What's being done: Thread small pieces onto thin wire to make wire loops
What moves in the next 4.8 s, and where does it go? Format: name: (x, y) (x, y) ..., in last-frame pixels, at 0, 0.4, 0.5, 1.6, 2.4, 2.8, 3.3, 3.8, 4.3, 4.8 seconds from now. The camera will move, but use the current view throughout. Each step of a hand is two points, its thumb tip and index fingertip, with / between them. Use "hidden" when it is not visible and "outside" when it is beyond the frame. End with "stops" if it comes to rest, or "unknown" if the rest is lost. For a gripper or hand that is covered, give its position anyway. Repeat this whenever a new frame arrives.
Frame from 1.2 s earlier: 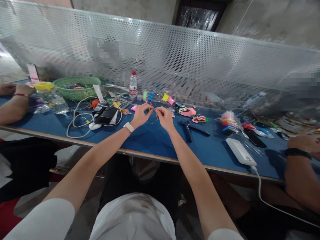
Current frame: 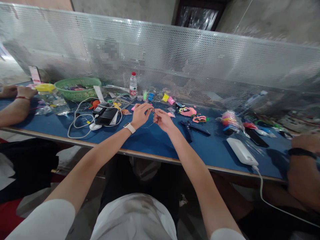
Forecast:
thin wire loop: (149, 123) (150, 123) (150, 123) (150, 123) (153, 120) (154, 119) (154, 118) (155, 118) (155, 118) (156, 111)
left hand: (152, 108)/(153, 110) (152, 109)/(154, 110) (152, 109)/(154, 110) (150, 109)/(151, 111) (151, 107)/(151, 111) (151, 106)/(149, 113) (149, 105)/(149, 114) (150, 111)/(151, 111) (150, 110)/(150, 114) (154, 113)/(150, 117)
right hand: (153, 109)/(154, 112) (154, 108)/(155, 113) (154, 108)/(154, 113) (154, 109)/(156, 111) (160, 106)/(159, 111) (160, 108)/(159, 112) (160, 110)/(158, 112) (160, 116)/(160, 114) (161, 115)/(160, 112) (163, 110)/(163, 109)

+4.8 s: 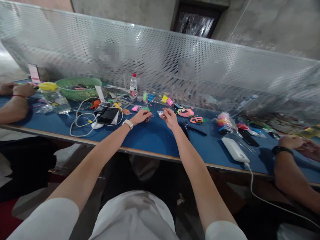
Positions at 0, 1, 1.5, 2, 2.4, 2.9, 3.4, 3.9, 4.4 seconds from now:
thin wire loop: (156, 111) (157, 110) (156, 110) (155, 116) (155, 114) (155, 115) (156, 115) (154, 115) (152, 125)
left hand: (154, 113)/(150, 117) (152, 117)/(152, 117) (149, 112)/(150, 113) (153, 117)/(154, 115) (152, 112)/(154, 112) (152, 112)/(155, 113) (152, 112)/(155, 111) (150, 110)/(152, 108) (134, 111)/(129, 108)
right hand: (163, 110)/(163, 109) (162, 108)/(162, 112) (163, 110)/(164, 110) (154, 113)/(157, 115) (157, 110)/(156, 111) (157, 111)/(156, 113) (157, 111)/(156, 113) (158, 110)/(155, 113) (151, 120)/(152, 123)

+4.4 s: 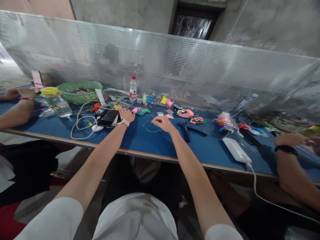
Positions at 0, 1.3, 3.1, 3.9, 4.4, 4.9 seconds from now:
dark blue pliers: (189, 129) (189, 129) (188, 127) (184, 114) (186, 112) (190, 108)
left hand: (134, 113)/(129, 110) (133, 111)/(131, 110) (142, 113)/(144, 113) stops
right hand: (151, 121)/(152, 124) (150, 124)/(151, 126) (181, 128)/(183, 125) (181, 111)/(185, 107) (177, 115)/(186, 111) (182, 110)/(182, 111)

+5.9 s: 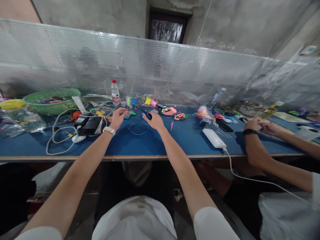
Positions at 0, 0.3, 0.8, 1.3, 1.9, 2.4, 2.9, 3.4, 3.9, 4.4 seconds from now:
thin wire strand: (131, 111) (137, 109) (139, 111) (139, 110) (139, 111) (139, 112) stops
left hand: (129, 112)/(128, 112) (134, 114)/(133, 115) (136, 117)/(136, 116) (136, 116)/(136, 116) (136, 117)/(136, 117) stops
right hand: (143, 116)/(147, 117) (139, 119)/(143, 119) (138, 119)/(144, 121) (138, 119)/(143, 121) (139, 121)/(143, 122) (138, 120)/(143, 121) (141, 118)/(142, 116) stops

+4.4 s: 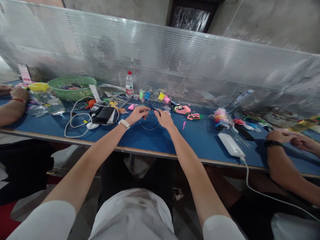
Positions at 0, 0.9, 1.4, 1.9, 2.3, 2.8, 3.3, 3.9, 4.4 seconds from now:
left hand: (150, 112)/(150, 111) (149, 111)/(146, 106) (148, 114)/(149, 109) (147, 114)/(149, 109) (149, 110)/(146, 108) (148, 109)/(148, 107) (149, 110)/(148, 108) (148, 109)/(147, 108) (148, 108)/(145, 110)
right hand: (154, 111)/(155, 113) (153, 112)/(153, 117) (152, 113)/(155, 120) stops

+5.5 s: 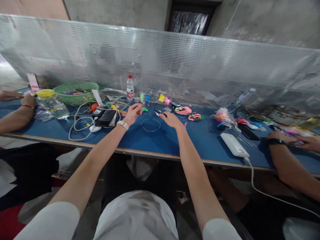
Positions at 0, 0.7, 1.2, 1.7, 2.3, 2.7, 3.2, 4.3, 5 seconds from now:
dark blue pliers: (161, 115) (179, 123) (186, 123) (185, 126) stops
thin wire strand: (133, 104) (134, 104) (136, 106) (146, 114) (153, 117) (157, 109) (156, 111) (155, 115) (153, 116)
left hand: (144, 104)/(142, 106) (145, 106)/(143, 108) (146, 109)/(143, 107) (150, 115)/(147, 114) (151, 120)/(152, 119) (151, 119)/(151, 118) (150, 118)/(151, 118) (149, 117)/(149, 116) (149, 117)/(150, 116)
right hand: (159, 114)/(162, 119) (170, 123)/(176, 120) (178, 123)/(180, 119) unknown

